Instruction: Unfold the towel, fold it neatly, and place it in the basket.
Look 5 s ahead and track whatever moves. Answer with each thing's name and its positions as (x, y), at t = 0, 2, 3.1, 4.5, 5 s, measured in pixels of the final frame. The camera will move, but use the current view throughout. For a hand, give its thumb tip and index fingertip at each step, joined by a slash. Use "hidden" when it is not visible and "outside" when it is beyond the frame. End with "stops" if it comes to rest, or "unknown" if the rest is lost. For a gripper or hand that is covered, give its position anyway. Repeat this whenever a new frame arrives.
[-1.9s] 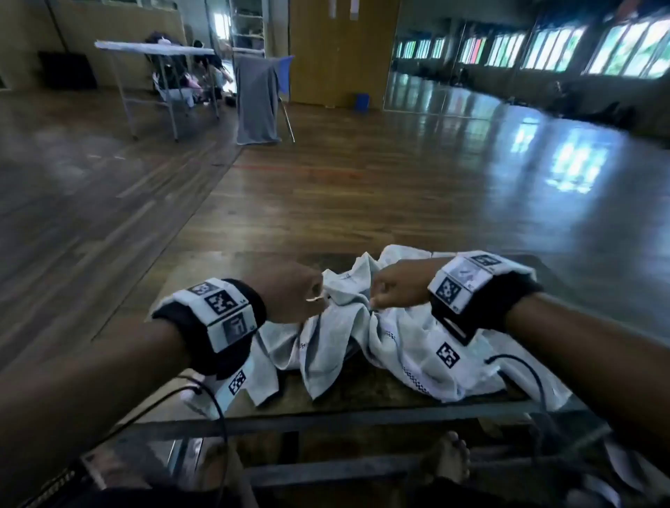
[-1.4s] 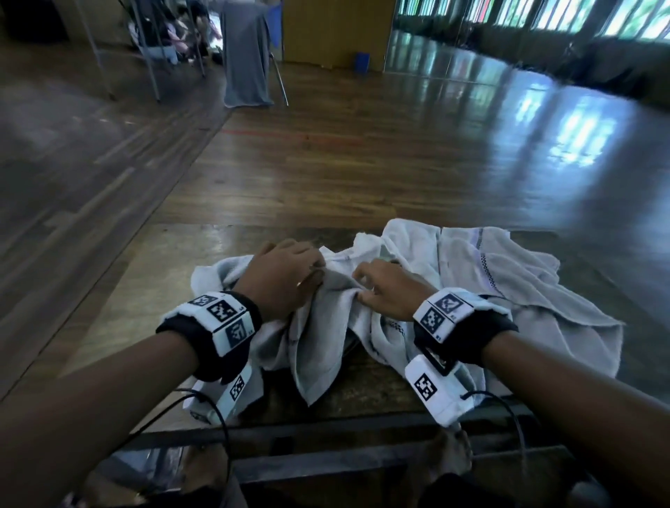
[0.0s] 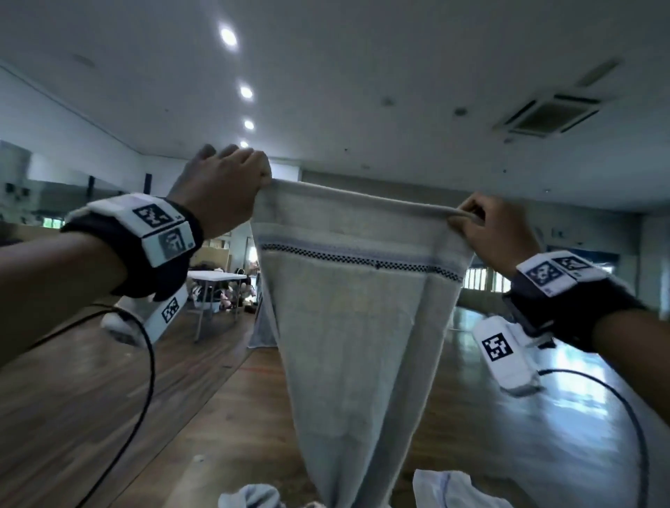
white towel with checkered stripe: (356, 314) outside outside outside outside
left hand: (264, 178)/(259, 178) outside outside (219, 503)/(224, 500) (215, 497)/(219, 496)
right hand: (446, 217)/(455, 220) outside outside outside (356, 497)/(354, 490)

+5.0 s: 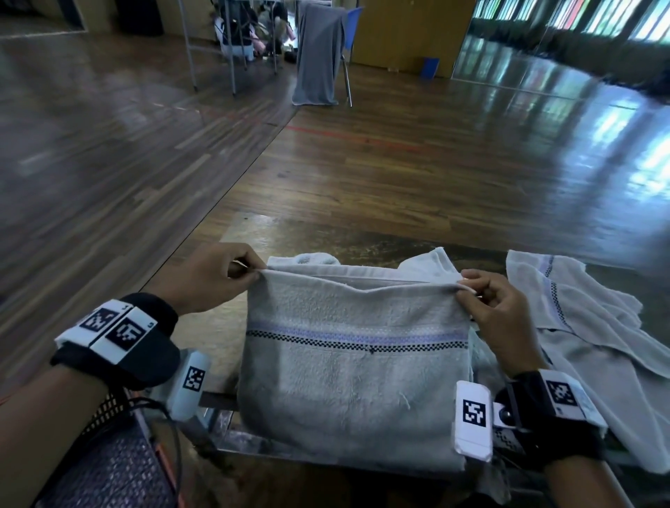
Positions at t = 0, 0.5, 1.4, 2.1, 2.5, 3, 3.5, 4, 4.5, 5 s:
white towel with checkered stripe: (356, 361) (352, 367) (351, 373) (391, 433) (402, 421) (394, 486) outside (396, 470) (526, 267) (369, 381)
left hand: (256, 273)/(261, 273) (247, 281)/(257, 271) (254, 277)/(248, 279) (253, 249)/(248, 240) (229, 181)/(237, 162) (168, 204)/(175, 166) (143, 293)/(156, 260) (177, 220)/(176, 208) (62, 123)/(115, 107) (260, 349)/(263, 345)
right hand: (457, 292)/(459, 286) (449, 324)/(445, 293) (471, 321)/(479, 327) (584, 414)/(596, 436) (651, 435)/(643, 429) outside outside outside outside (479, 367)/(477, 368)

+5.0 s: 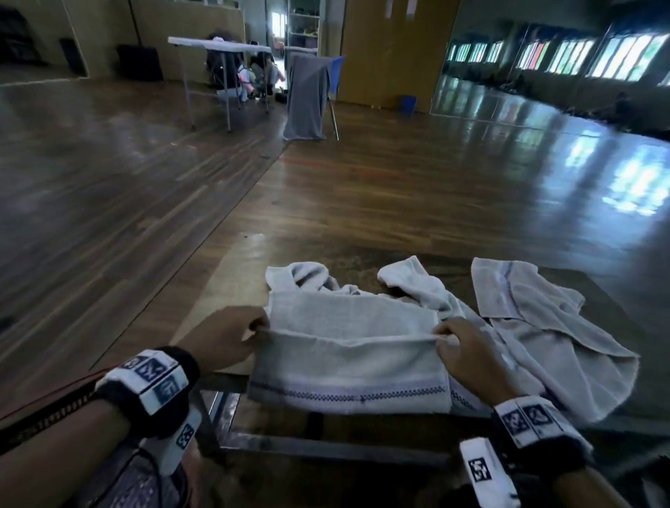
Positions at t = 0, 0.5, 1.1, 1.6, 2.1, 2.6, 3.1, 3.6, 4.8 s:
white towel with checkered stripe: (351, 354) (350, 346) (352, 344) (356, 368) (356, 399) (362, 286) (354, 336) (349, 340) (321, 342)
left hand: (263, 333)/(265, 330) (273, 303)/(274, 299) (270, 299)/(277, 295) (260, 337)/(262, 326) (243, 347)/(251, 338) (254, 318)/(254, 315) (292, 358)/(280, 356) (346, 350)/(335, 308) (270, 362)/(247, 374)
right hand: (437, 341)/(434, 340) (430, 326)/(429, 318) (438, 324)/(437, 312) (467, 367)/(466, 362) (477, 374)/(479, 371) (464, 339)/(461, 334) (421, 369)/(430, 371) (361, 338)/(382, 305) (289, 297)/(294, 271)

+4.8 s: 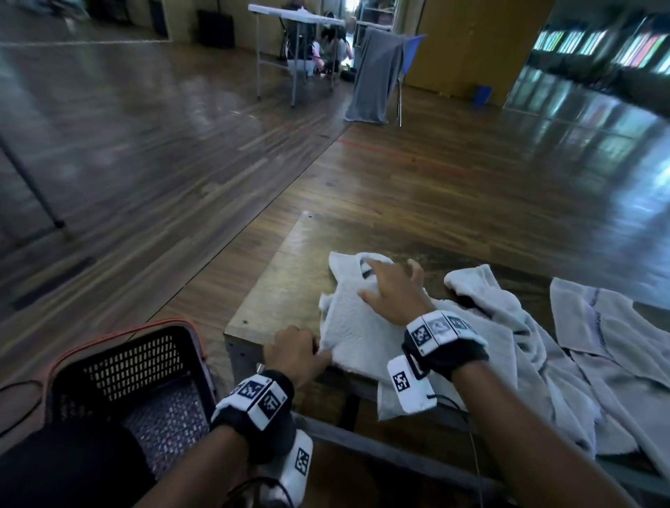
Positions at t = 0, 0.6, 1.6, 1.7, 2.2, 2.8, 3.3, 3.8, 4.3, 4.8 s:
white towel with checkered stripe: (387, 340) (427, 330) (469, 348) (474, 340) (505, 346) (437, 329) (406, 363) stops
left hand: (332, 350)/(310, 358) (395, 340)/(384, 331) (527, 415)/(518, 411) (519, 383)/(512, 378) (510, 320)/(501, 295) (415, 296)/(411, 294) (377, 317)/(365, 310) (382, 311)/(384, 313) (377, 312)/(382, 310) (372, 313)/(380, 307)
right hand: (359, 287)/(366, 260) (421, 270)/(413, 266) (503, 336)/(520, 351) (508, 336)/(522, 345) (535, 299)/(539, 289) (489, 320)/(489, 303) (446, 329)/(454, 319) (450, 334)/(450, 329) (446, 334)/(447, 324) (449, 334)/(452, 327)

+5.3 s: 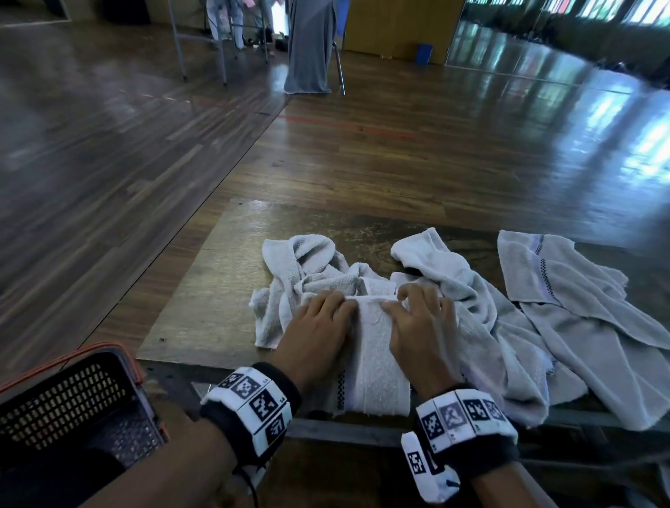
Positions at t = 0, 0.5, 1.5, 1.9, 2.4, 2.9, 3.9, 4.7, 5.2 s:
white towel with checkered stripe: (361, 354) (356, 348) (353, 350) (356, 399) (51, 325) outside (93, 450) (96, 445) (96, 445)
left hand: (350, 328)/(356, 300) (346, 326)/(336, 286) (317, 336)/(307, 339) (298, 382)/(304, 360) unknown
right hand: (401, 318)/(392, 308) (367, 329)/(389, 288) (398, 338)/(396, 343) (443, 398)/(427, 365) (272, 214)/(218, 182) outside (106, 432)/(116, 404) (93, 446)/(115, 443) outside/(45, 300)

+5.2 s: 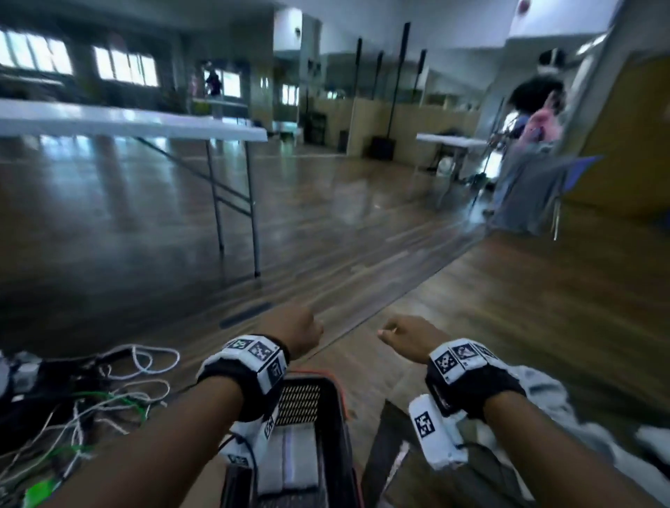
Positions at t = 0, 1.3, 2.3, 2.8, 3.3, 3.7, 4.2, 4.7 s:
white towel with checkered stripe: (555, 408) outside outside outside outside outside outside outside
left hand: (322, 319)/(310, 320) outside/(597, 499) outside outside outside outside outside outside
right hand: (376, 331)/(383, 336) outside outside outside outside outside outside outside

